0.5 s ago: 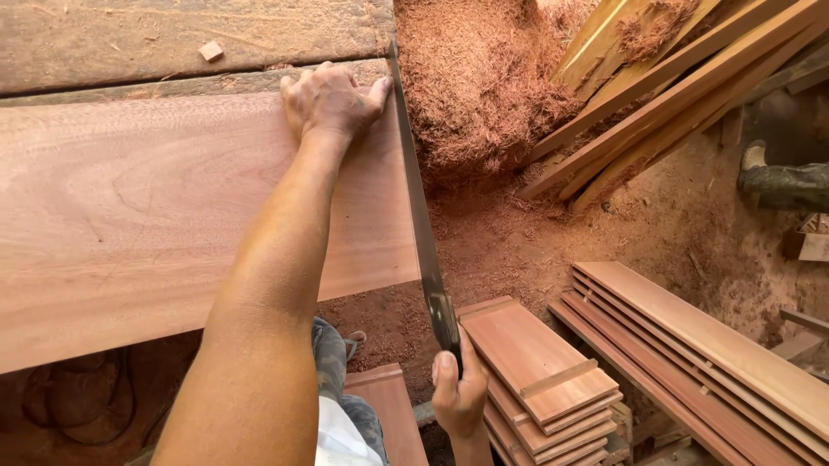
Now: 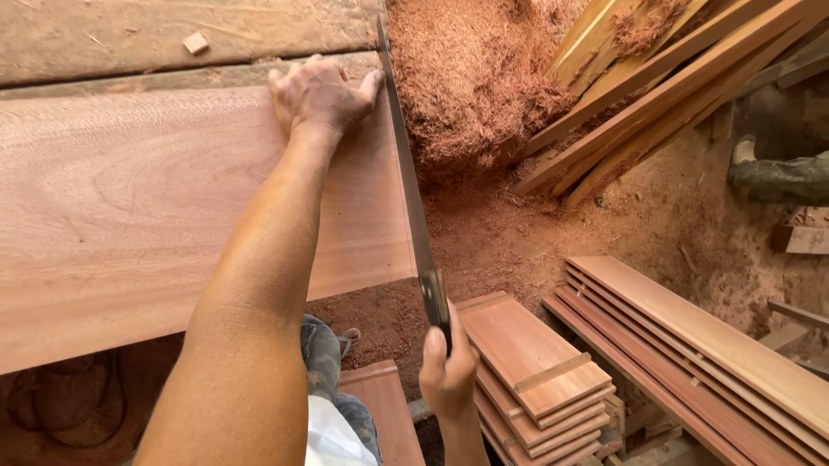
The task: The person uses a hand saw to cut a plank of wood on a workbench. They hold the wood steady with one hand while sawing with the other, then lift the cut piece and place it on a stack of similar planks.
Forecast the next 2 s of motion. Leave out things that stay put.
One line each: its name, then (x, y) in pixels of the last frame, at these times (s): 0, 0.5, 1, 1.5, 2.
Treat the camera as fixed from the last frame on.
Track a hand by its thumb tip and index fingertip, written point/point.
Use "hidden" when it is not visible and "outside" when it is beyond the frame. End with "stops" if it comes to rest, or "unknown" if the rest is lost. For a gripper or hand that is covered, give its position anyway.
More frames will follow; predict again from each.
hand saw with dark handle: (414, 207) (414, 209) (417, 226) (421, 240) (417, 234)
left hand: (377, 79)/(339, 90) (379, 81)/(335, 94) (344, 64)/(333, 97) (339, 67)/(328, 94) (337, 65)/(325, 93)
right hand: (437, 337)/(440, 305) (441, 341)/(443, 313) (447, 360)/(448, 327) (450, 374)/(448, 345) (447, 372)/(448, 336)

